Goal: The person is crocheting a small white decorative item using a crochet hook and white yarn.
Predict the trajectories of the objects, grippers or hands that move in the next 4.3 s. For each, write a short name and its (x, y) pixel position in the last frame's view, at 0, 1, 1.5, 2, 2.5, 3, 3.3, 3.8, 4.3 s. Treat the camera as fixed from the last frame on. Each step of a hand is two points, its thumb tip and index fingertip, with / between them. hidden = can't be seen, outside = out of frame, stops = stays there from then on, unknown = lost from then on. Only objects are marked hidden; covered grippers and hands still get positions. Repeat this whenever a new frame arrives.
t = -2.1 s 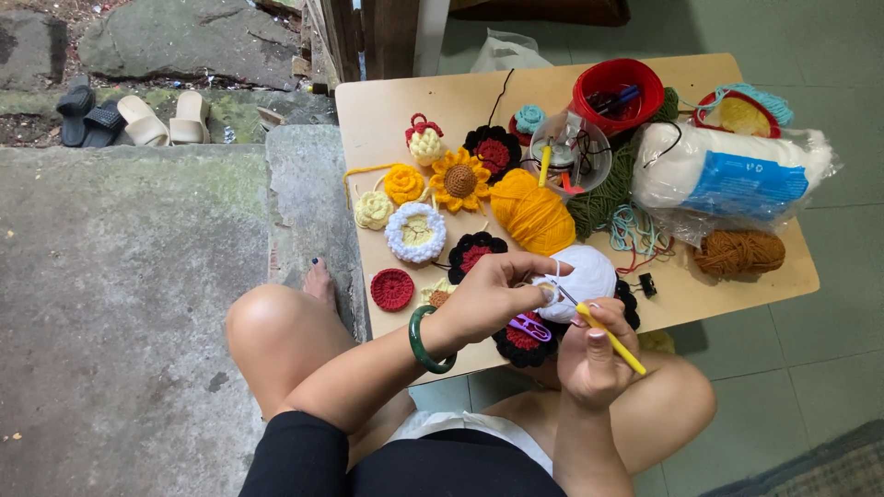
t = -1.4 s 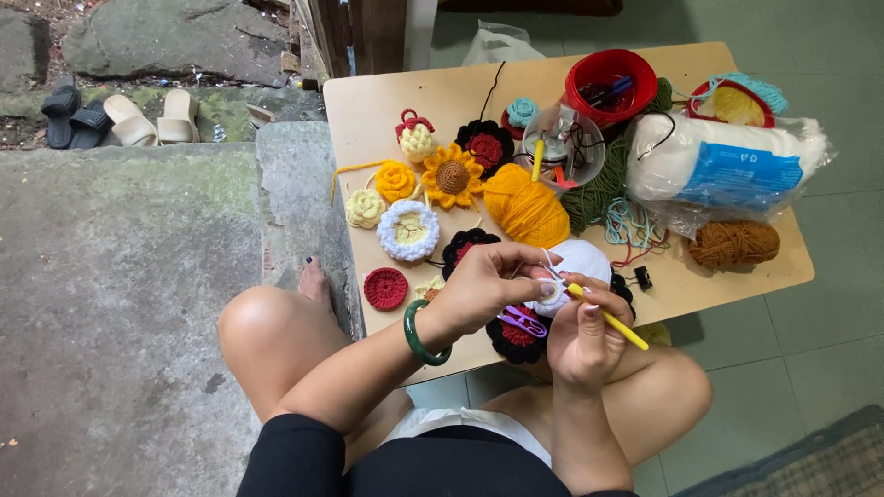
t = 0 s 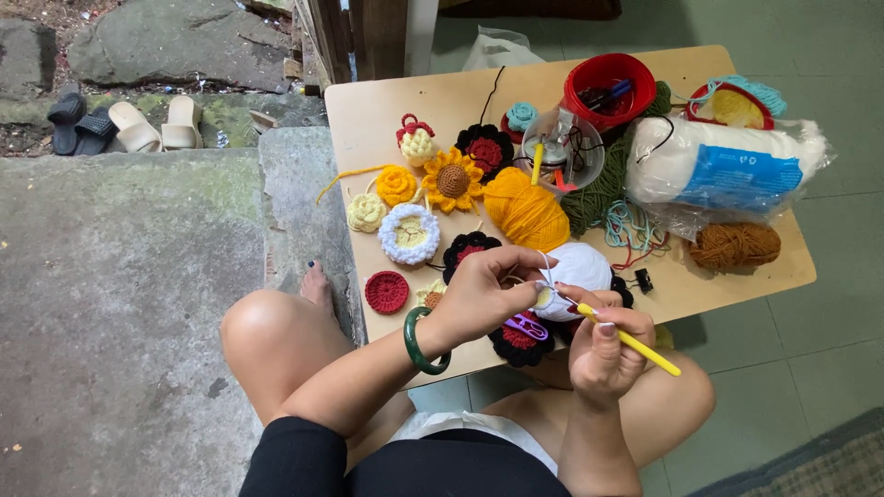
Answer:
yellow-handled crochet hook: (622, 335) (597, 349) (603, 349) (596, 357) (576, 356) (568, 340) (580, 336) (583, 334) (567, 344)
small white crochet piece: (544, 297) (552, 292) (554, 296) (554, 297) (552, 296) (551, 289) (563, 293) (556, 288) (545, 285)
left hand: (540, 289)/(549, 264) (542, 287)/(558, 260) (542, 295)/(570, 265) (542, 296)/(574, 269) (552, 280)/(564, 259) (551, 288)/(560, 254) (559, 296)/(567, 258) (555, 283)/(563, 249) (545, 278)/(551, 246)
right hand: (606, 321)/(596, 320) (570, 329)/(572, 323) (577, 331)/(582, 331) (567, 327)/(575, 338) (560, 336)/(550, 332) (548, 328)/(538, 324) (561, 320)/(557, 319) (567, 324)/(558, 318) (548, 333)/(541, 319)

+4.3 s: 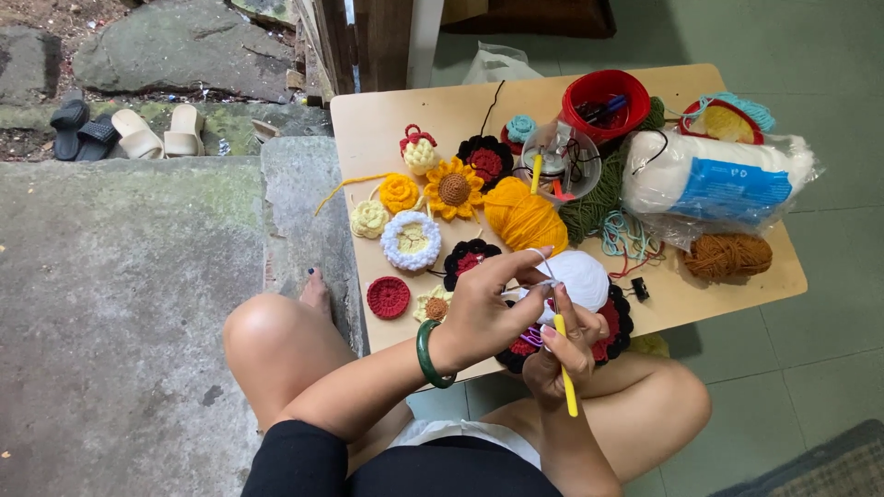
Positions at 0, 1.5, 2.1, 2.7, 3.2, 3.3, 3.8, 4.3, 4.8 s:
yellow-handled crochet hook: (564, 351) (572, 360) (584, 351) (601, 331) (609, 327) (613, 327) (620, 332) (620, 337) (606, 348)
small white crochet piece: (543, 293) (547, 316) (546, 313) (545, 306) (544, 303) stops
left hand: (543, 286)/(549, 255) (542, 295)/(553, 262) (544, 311)/(554, 272) (546, 301)/(554, 267) (540, 297)/(550, 264) (540, 297)/(550, 264) (540, 295)/(549, 262) stops
right hand: (545, 339)/(539, 327) (556, 349)/(555, 346) (568, 340)/(561, 321) (595, 328)/(585, 320) (605, 323)/(592, 315) (609, 324)/(595, 316) (617, 325)/(604, 320) (616, 329)/(605, 320) (594, 341)/(584, 330)

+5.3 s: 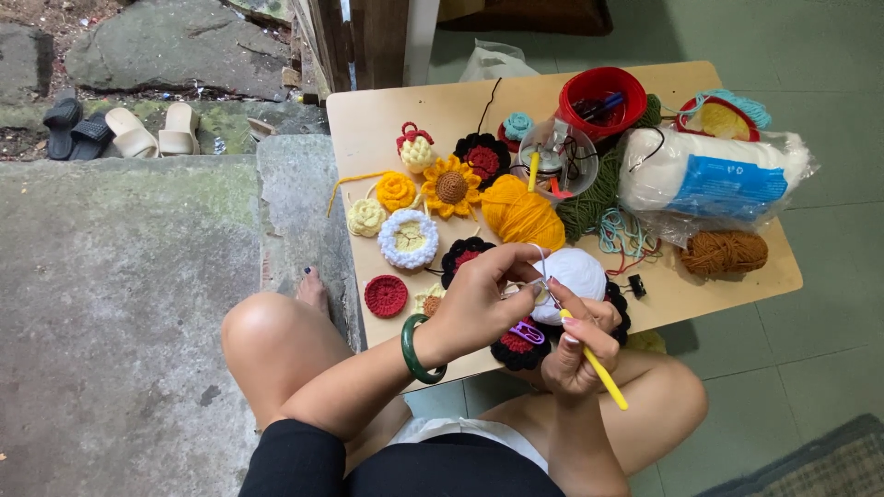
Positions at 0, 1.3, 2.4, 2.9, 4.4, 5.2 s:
yellow-handled crochet hook: (587, 351) (582, 343) (612, 351) (606, 324) (616, 336) (606, 320)
left hand: (536, 290)/(544, 257) (548, 298)/(551, 245) (537, 294)/(550, 246) (552, 302)/(561, 244) (529, 306)/(561, 269) (552, 309)/(561, 259)
right hand: (567, 338)/(563, 325) (565, 331)/(561, 324) (608, 348)/(595, 332) (610, 329)/(599, 315) (608, 334)/(595, 327) (602, 317)/(593, 307)

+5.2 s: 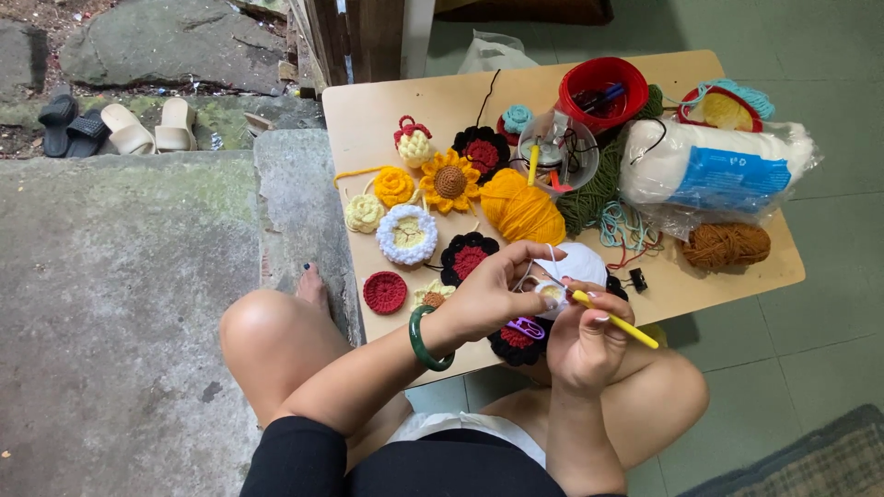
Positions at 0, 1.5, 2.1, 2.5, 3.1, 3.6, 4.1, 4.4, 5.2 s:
yellow-handled crochet hook: (606, 315) (596, 330) (598, 335) (607, 337) (609, 338) (601, 333) (607, 331) (609, 327) (595, 312)
left hand: (552, 305)/(560, 254) (544, 295)/(555, 240) (551, 300)/(552, 239) (543, 299)/(551, 241) (536, 300)/(556, 246) (553, 313)/(566, 291) (559, 307)/(560, 302) (550, 309)/(559, 305) (545, 297)/(557, 293)
right hand: (602, 312)/(593, 302) (579, 316)/(567, 308) (585, 337)/(584, 329) (592, 337)/(587, 331) (599, 334)/(588, 333) (592, 327)/(582, 322) (585, 319)/(574, 319) (588, 314)/(582, 313) (573, 305)/(569, 297)

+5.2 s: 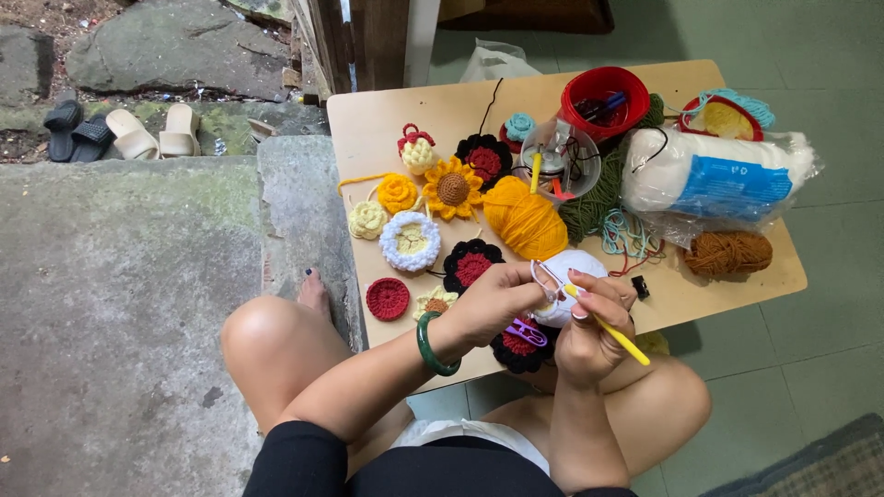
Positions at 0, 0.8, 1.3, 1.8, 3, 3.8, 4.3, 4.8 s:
yellow-handled crochet hook: (598, 316) (650, 274) (672, 308) (610, 245) stops
small white crochet piece: (548, 308) (512, 277) (506, 262) (493, 234) (489, 225) (492, 228) (501, 242) (495, 282)
purple thread snips: (525, 331) (525, 331) (525, 331) (525, 331) (532, 270) (520, 270) (492, 283) (506, 301)
left hand: (549, 300)/(560, 297) (514, 271)/(521, 271) (499, 255)/(511, 254) (488, 226)/(499, 224) (484, 216)/(493, 215) (490, 219)/(498, 218) (499, 236)/(504, 233) (495, 279)/(502, 284)
right hand: (577, 308)/(573, 300) (651, 272)/(641, 261) (664, 299)/(659, 289) (633, 264)/(640, 244) (526, 273)/(543, 254) (511, 265)/(528, 252) (490, 281)/(501, 264) (529, 268)/(532, 242)

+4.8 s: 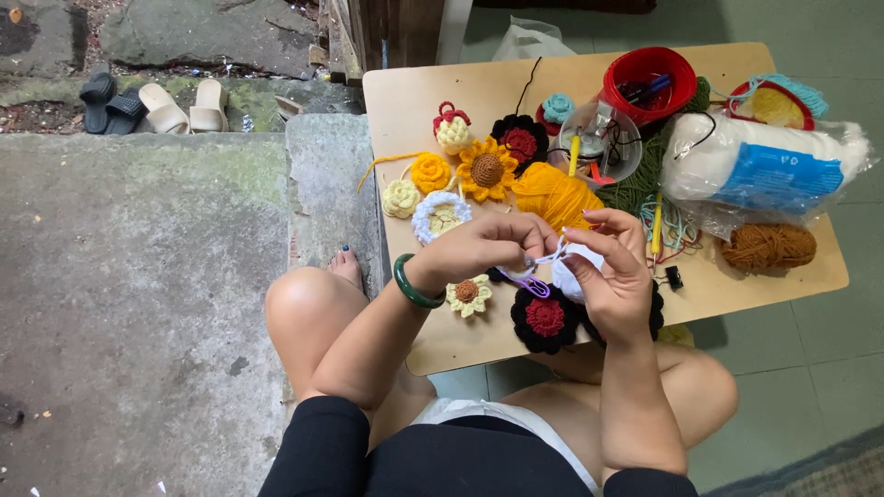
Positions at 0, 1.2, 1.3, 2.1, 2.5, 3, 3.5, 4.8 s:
small white crochet piece: (524, 268) (553, 267) (554, 257) (550, 251) (547, 251) (552, 258) (555, 250) (563, 249)
left hand: (524, 265)/(531, 270) (555, 266)/(560, 263) (556, 261)/(564, 252) (545, 261)/(555, 255) (542, 250)/(542, 235) (539, 255)/(542, 249) (540, 251)/(556, 233) (551, 251)/(559, 240)
right hand: (559, 255)/(564, 228) (621, 271)/(590, 226) (608, 265)/(595, 211) (663, 220)/(638, 215) (540, 269)/(561, 222) (535, 264)/(553, 246) (570, 255)/(564, 260) (573, 253)/(564, 259)

